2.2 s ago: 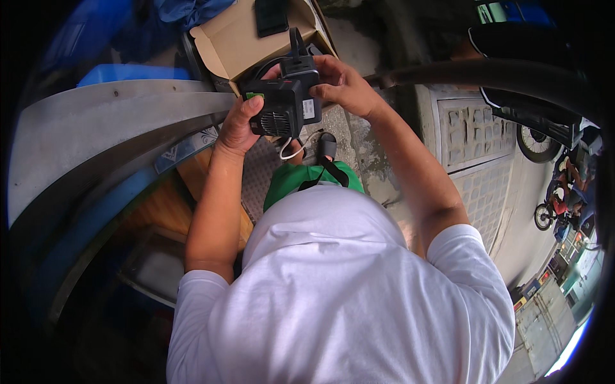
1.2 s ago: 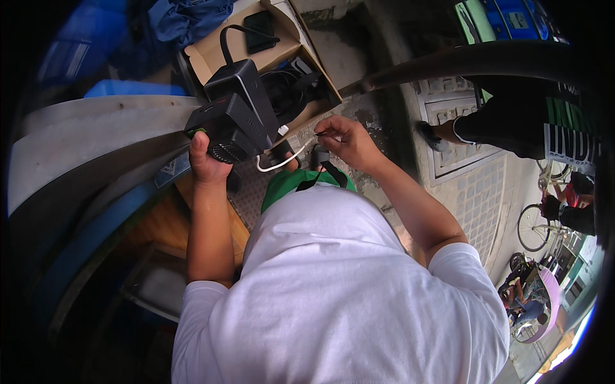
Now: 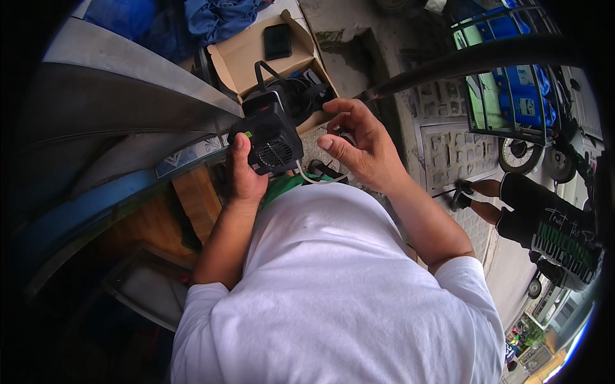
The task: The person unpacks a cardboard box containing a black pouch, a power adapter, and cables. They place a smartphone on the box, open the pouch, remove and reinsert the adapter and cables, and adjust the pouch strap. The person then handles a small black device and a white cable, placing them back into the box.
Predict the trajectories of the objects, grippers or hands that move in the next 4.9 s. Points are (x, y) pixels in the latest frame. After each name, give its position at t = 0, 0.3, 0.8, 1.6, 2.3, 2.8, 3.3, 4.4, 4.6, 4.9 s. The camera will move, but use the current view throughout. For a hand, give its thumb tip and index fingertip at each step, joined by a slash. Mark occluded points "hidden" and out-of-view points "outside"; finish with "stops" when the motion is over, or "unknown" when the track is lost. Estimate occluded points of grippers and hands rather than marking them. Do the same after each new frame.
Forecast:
black device with power bank: (270, 132) (286, 135) (319, 177) (334, 204) (332, 195) (333, 192) (330, 190) (299, 184) (298, 183) (294, 184)
short white cable: (315, 181) (326, 177) (358, 199) (401, 232) (397, 214) (397, 208) (383, 201) (324, 134) (321, 125) (317, 124)
left hand: (231, 137)/(261, 118) (260, 149)/(284, 121) (312, 194)/(320, 157) (329, 253)/(333, 206) (329, 246)/(333, 195) (331, 244)/(335, 190) (326, 230)/(328, 182) (287, 196)/(280, 154) (288, 197)/(279, 153) (295, 200)/(284, 150)
right hand: (317, 147)/(324, 118) (307, 160)/(313, 134) (325, 185)/(315, 159) (374, 175)/(365, 167) (366, 157)/(359, 159) (362, 157)/(360, 156) (356, 159)/(352, 150) (313, 168)/(305, 151) (319, 178)/(303, 145) (313, 183)/(302, 145)

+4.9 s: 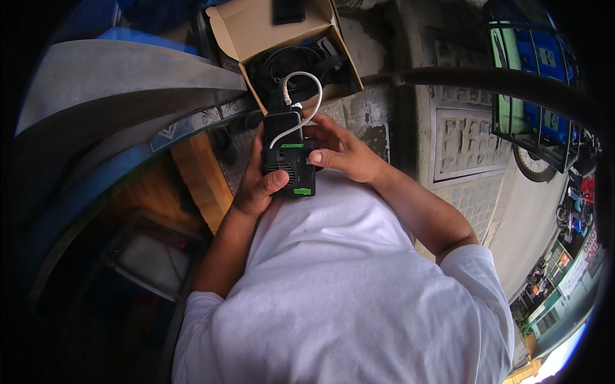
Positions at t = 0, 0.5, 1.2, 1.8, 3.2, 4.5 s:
black device with power bank: (287, 156) (280, 151) (239, 189) (186, 288) (186, 327) (177, 330)
short white cable: (318, 91) (247, 82) (182, 157) (94, 307) (120, 362) (116, 363)
coiled black cable: (291, 67) (291, 67) (291, 70) (286, 78) (294, 80) (289, 74)
left hand: (284, 173)/(280, 119) (234, 151)/(276, 128) (202, 210)/(222, 176) (178, 323)/(165, 256) (180, 351)/(152, 298) (181, 356)/(144, 298)
right hand: (308, 157)/(302, 115) (316, 133)/(304, 119) (295, 86)/(292, 79) (294, 95)/(295, 88) (317, 52)/(321, 35) (285, 17)/outside

